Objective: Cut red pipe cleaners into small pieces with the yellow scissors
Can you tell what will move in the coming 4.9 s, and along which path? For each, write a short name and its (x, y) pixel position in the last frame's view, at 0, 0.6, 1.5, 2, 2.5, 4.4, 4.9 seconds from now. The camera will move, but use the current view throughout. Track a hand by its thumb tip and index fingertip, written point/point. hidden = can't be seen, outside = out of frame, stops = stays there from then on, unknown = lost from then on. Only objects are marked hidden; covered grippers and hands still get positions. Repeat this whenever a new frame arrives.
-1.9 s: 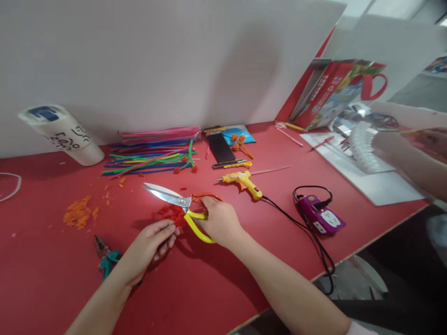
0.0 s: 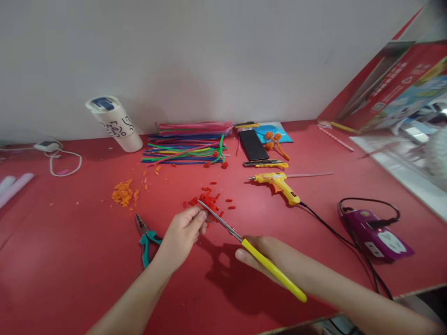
scissors with yellow and red handles: (244, 242) (243, 242) (242, 241) (238, 239) (233, 236) hidden (225, 229)
right hand: (236, 253)/(254, 265) (236, 252)/(256, 266) (234, 250)/(254, 267) (230, 250)/(242, 269) (225, 245)/(236, 262) unknown

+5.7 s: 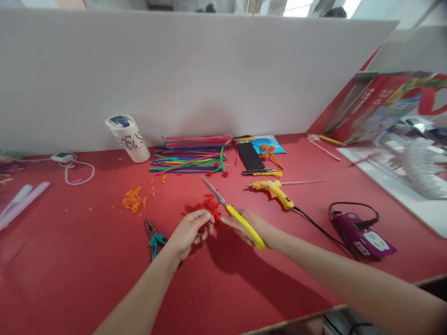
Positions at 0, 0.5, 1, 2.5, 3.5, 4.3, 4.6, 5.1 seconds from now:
scissors with yellow and red handles: (229, 208) (224, 209) (230, 215) (237, 237) hidden (230, 232) (230, 211) (225, 206)
small red pipe cleaner piece: (212, 214) (215, 219) (219, 223) (205, 212) (203, 212) (203, 213) (208, 213) (216, 220)
left hand: (212, 214)/(214, 223) (219, 224)/(220, 232) (221, 225)/(224, 235) (207, 211)/(206, 221) (205, 213)/(205, 221) (206, 214)/(207, 221) (208, 213)/(211, 221) (217, 221)/(219, 230)
right hand: (219, 219)/(232, 229) (215, 218)/(221, 228) (222, 220)/(226, 226) (231, 247)/(246, 258) unknown

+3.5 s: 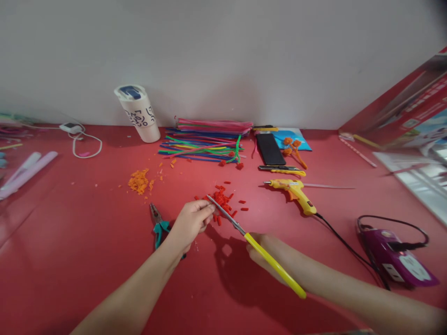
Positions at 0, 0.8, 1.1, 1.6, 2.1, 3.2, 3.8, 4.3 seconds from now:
scissors with yellow and red handles: hidden (241, 230) (245, 208) (239, 202) (233, 224) (245, 209) (250, 238) (248, 239)
small red pipe cleaner piece: (214, 205) (214, 206) (219, 207) (228, 216) (229, 223) (224, 215) (214, 206) (213, 207)
left hand: (217, 206)/(215, 215) (216, 208)/(217, 216) (220, 207)/(222, 216) (230, 218)/(230, 228) (235, 226)/(230, 232) (224, 215)/(223, 224) (216, 208)/(217, 216) (214, 208)/(214, 219)

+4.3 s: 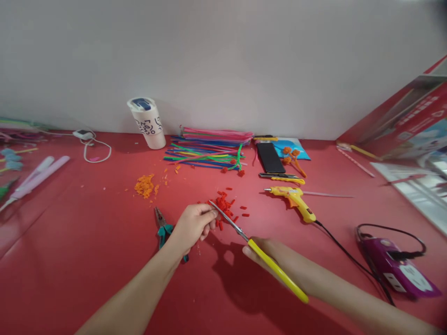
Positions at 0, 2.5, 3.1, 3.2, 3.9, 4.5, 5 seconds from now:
scissors with yellow and red handles: (250, 242) (274, 218) (270, 218) stops
small red pipe cleaner piece: (217, 211) (186, 245) (209, 264) (223, 279) (216, 283) hidden hidden
left hand: (217, 212)/(217, 223) (181, 247)/(187, 249) (206, 263)/(207, 265) (221, 279)/(221, 288) (218, 284)/(218, 294) (179, 226)/(180, 233) (164, 180)/(161, 185)
right hand: (243, 249)/(261, 262) (283, 231)/(272, 226) (252, 254)/(245, 246) (232, 280)/(222, 272) (223, 284)/(221, 289) (255, 200)/(253, 200) (261, 202)/(257, 203)

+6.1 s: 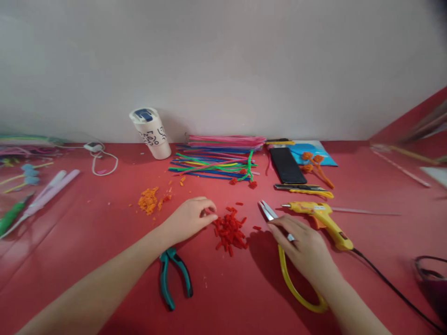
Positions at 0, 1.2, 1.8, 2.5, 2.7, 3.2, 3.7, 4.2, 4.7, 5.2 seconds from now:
scissors with yellow and red handles: (292, 242) (292, 242) (292, 242) (288, 238) (287, 236) (289, 216) (299, 208) (285, 204) (283, 210) (271, 231)
teal-handled pliers: (171, 261) (171, 261) (171, 261) (142, 266) (141, 274) (141, 257) stops
pile of red pipe cleaner pieces: (230, 230) (230, 230) (230, 230) (230, 230) (230, 230) (238, 227) stops
left hand: (213, 214)/(213, 215) (174, 178)/(172, 182) (162, 190)/(162, 190) (151, 257)/(155, 239) (167, 242)/(169, 232) (230, 223)/(232, 214) (261, 215)/(256, 197) (227, 248)/(220, 233) (236, 252)/(235, 252) (255, 268)/(249, 259)
right hand: (274, 227)/(270, 228) (276, 225)/(272, 225) (278, 230)/(272, 225) (306, 266)/(298, 249) (299, 254)/(296, 239) (311, 243)/(308, 230) (328, 245)/(330, 228) (290, 220)/(300, 225) (280, 224)/(288, 226) (260, 269)/(267, 255)

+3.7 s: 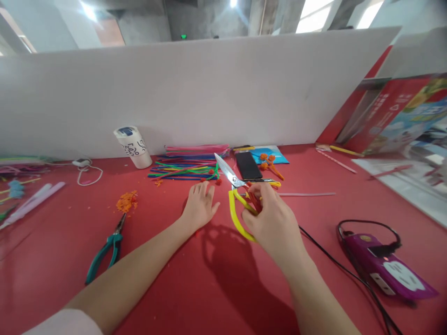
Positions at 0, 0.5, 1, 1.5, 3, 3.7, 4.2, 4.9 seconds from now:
scissors with yellow and red handles: (237, 188) (231, 191) (229, 196) (215, 209) (235, 193) (233, 194) (211, 209) (214, 203)
pile of red pipe cleaner pieces: (198, 212) (196, 210) (196, 208) (196, 208) (198, 210) (201, 221) (189, 255) (189, 255)
small red pipe cleaner piece: hidden hidden hidden (201, 229) (199, 189) (209, 201) (202, 221) (204, 216)
left hand: (220, 204)/(217, 190) (187, 229)/(183, 219) (195, 232)/(196, 234) (200, 234)/(198, 230) (197, 193)/(199, 194) (207, 205)/(210, 206) (200, 227)/(201, 228) (203, 215)/(206, 219)
right hand: (250, 209)/(249, 196) (232, 199)/(241, 203) (225, 202)/(235, 206) (202, 232)/(212, 225) (226, 201)/(235, 202) (226, 205)/(235, 203) (213, 222)/(219, 219) (207, 213)/(216, 210)

